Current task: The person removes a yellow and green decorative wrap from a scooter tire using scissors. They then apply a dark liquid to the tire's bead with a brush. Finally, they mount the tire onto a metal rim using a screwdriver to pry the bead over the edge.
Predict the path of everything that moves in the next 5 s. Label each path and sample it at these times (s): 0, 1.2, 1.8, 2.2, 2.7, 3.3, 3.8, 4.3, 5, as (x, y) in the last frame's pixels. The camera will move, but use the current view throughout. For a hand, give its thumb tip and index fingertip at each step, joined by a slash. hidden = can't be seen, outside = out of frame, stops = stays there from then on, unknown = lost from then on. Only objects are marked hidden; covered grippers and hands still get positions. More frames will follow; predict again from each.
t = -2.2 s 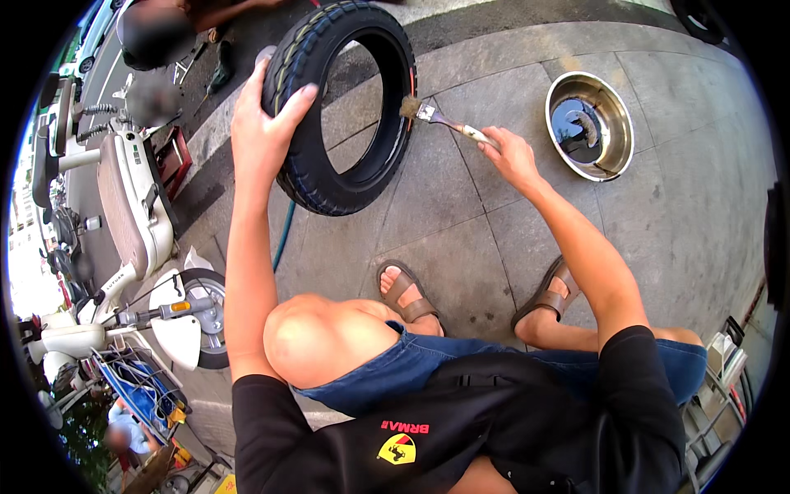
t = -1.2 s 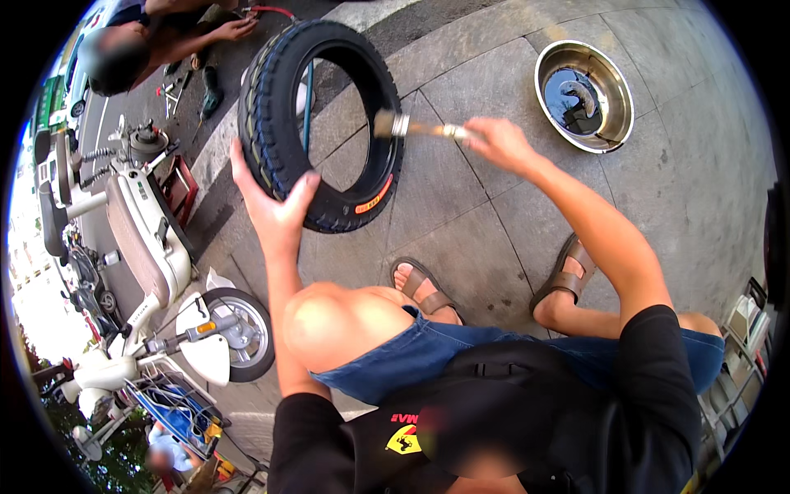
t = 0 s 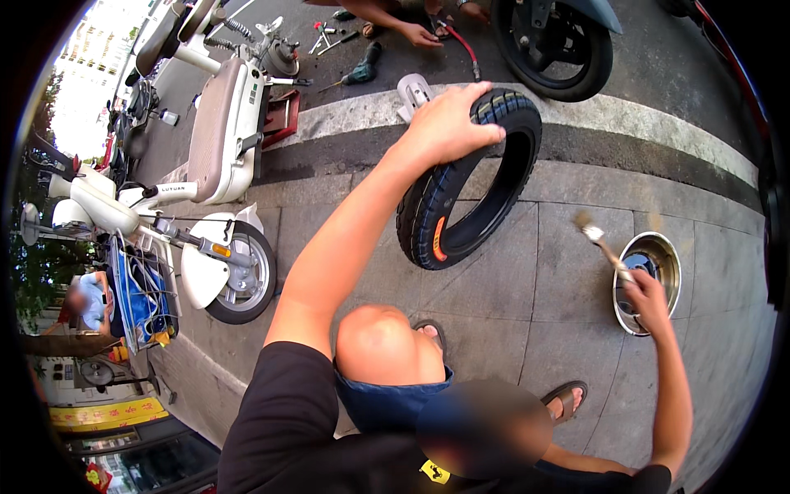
black tire with orange label: (469, 178) (326, 133) hidden outside (155, 486) (84, 332) (80, 183) (137, 76) (162, 44)
wooden-handled brush: (607, 251) (655, 306) stops
left hand: (500, 137)/(484, 86) (379, 240)/(337, 186) outside outside outside (99, 349)/(101, 354) (100, 202)/(99, 206) (147, 84)/(151, 89) (138, 124)/(141, 126)

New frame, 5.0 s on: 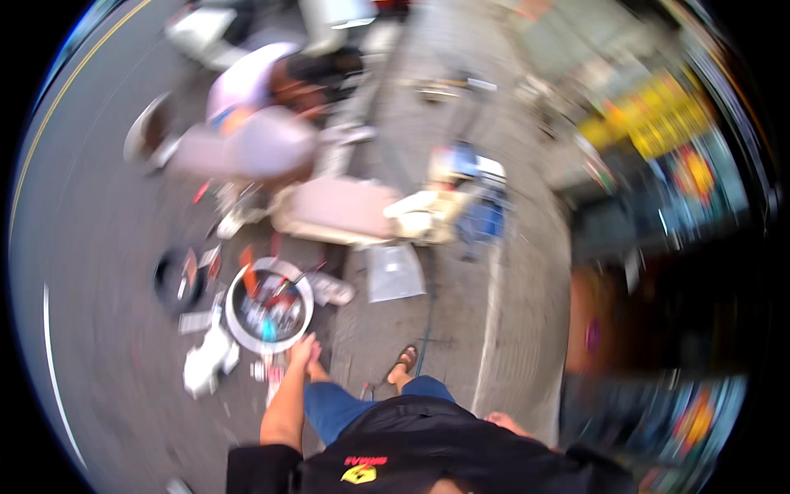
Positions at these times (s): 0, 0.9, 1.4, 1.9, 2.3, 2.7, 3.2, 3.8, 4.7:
left hand: (312, 336)/(313, 339) (569, 243)/(570, 246) (631, 278)/(627, 279) (617, 252)/(617, 252) (645, 267)/(644, 266) (648, 297)/(647, 297) (651, 330)/(650, 329) (652, 369)/(652, 369) (647, 413)/(645, 413)
right hand: (486, 419)/(483, 422) (572, 352)/(568, 354) (597, 338)/(595, 339) (638, 334)/(637, 334) (632, 321)/(630, 321) (632, 345)/(631, 345) (639, 362)/(638, 362) (637, 371)/(636, 370) (641, 386)/(641, 385)

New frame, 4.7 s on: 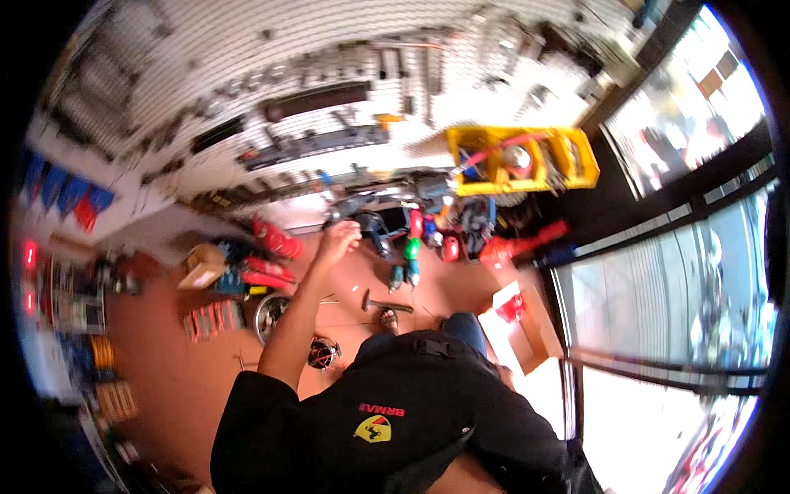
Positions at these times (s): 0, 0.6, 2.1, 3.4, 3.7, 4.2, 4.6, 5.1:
red spray can with straw: (517, 161) (517, 161) (546, 149) (513, 159) stops
long slotted metal tool: hidden hidden hidden outside hidden (150, 285) (191, 324) (212, 290)
left hand: (356, 232)/(358, 230) (417, 222)/(417, 219) (512, 230)/(505, 223) outside (110, 21)/(128, 11) (155, 298)/(161, 288) (196, 331)/(201, 329) (217, 307)/(222, 304)
right hand: (494, 365)/(493, 368) (527, 226)/(538, 210) (554, 161)/(563, 141) (352, 29)/(360, 26) outside outside outside outside

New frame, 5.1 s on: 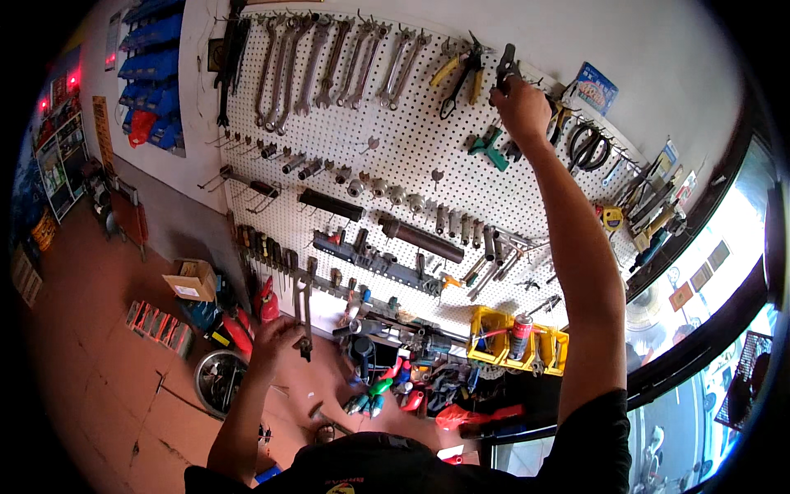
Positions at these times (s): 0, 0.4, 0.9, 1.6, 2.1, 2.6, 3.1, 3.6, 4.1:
long slotted metal tool: (304, 309) (447, 154) (502, 98) hidden hidden hidden hidden hidden hidden
short dark metal clamp tool: (506, 69) (546, 51) (606, 192) (507, 481) outside outside outside outside hidden
left hand: (299, 326)/(302, 327) (432, 177)/(435, 182) (505, 99)/(496, 110) (319, 451)/(317, 444) (432, 482)/(428, 477) outside outside outside outside
right hand: (494, 92)/(505, 93) (530, 70)/(537, 72) (594, 228)/(598, 223) outside outside outside outside outside unknown

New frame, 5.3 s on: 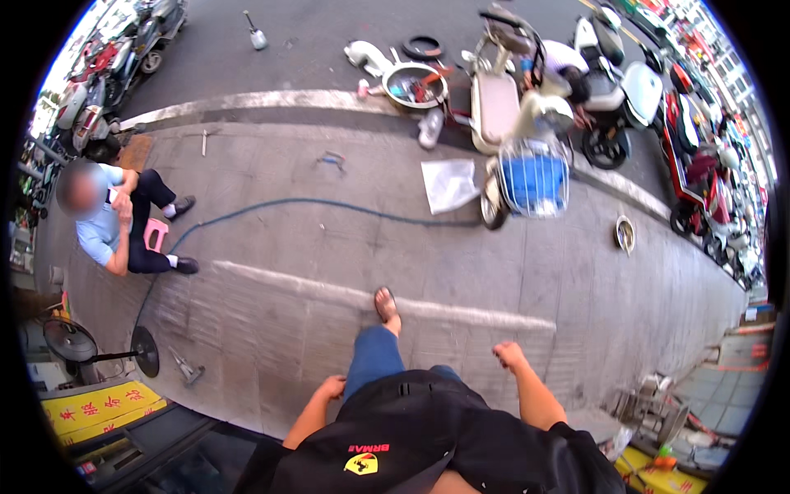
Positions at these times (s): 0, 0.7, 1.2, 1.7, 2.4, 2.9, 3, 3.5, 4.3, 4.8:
black tire with orange label: (422, 48) (422, 48) (422, 48) (422, 48) (422, 48) (422, 48) (422, 48) (422, 48) (422, 48) (436, 56)
short dark metal clamp tool: hidden hidden hidden (359, 0) outside outside outside hidden hidden (404, 45)
left hand: (349, 380)/(347, 384) (291, 161)/(292, 166) (268, 34)/(267, 36) (284, 3)/(283, 6) outside outside outside outside (461, 15)/(461, 17) (455, 13)/(456, 16)
right hand: (495, 350)/(498, 355) (420, 112)/(427, 117) (361, 32)/(363, 34) outside outside outside outside outside (422, 44)/(417, 46) (429, 43)/(422, 47)

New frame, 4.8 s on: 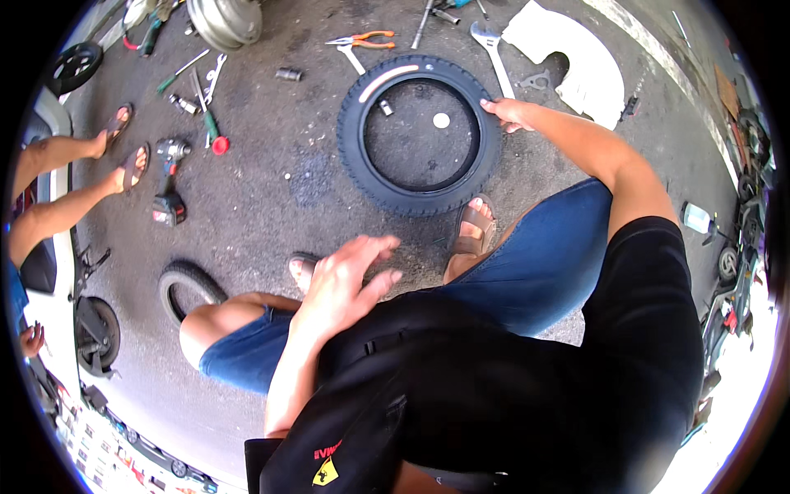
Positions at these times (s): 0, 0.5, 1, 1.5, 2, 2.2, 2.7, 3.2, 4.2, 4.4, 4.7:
black tire with orange label: (420, 135) (364, 152) (296, 153) (264, 141) (268, 151) (271, 150) (236, 165) (240, 167) (251, 162) (254, 157) (239, 154)
left hand: (388, 271)/(384, 241) (337, 235)/(306, 179) (218, 175)/(185, 139) (219, 201)/(179, 196) (248, 189)/(197, 203) (248, 183)/(194, 196) (171, 207)/(160, 205) (181, 224)/(171, 217) (183, 208)/(169, 201) (182, 199)/(165, 197) (158, 187)/(145, 184)
right hand: (477, 101)/(488, 110) (446, 89)/(434, 103) (431, 126)/(430, 112) (445, 135)/(439, 113) (443, 152)/(440, 130) (443, 154)/(441, 134) (426, 143)/(421, 122) (406, 140)/(403, 119) (372, 125)/(372, 108) (321, 95)/(328, 81) (213, 69)/(234, 48)

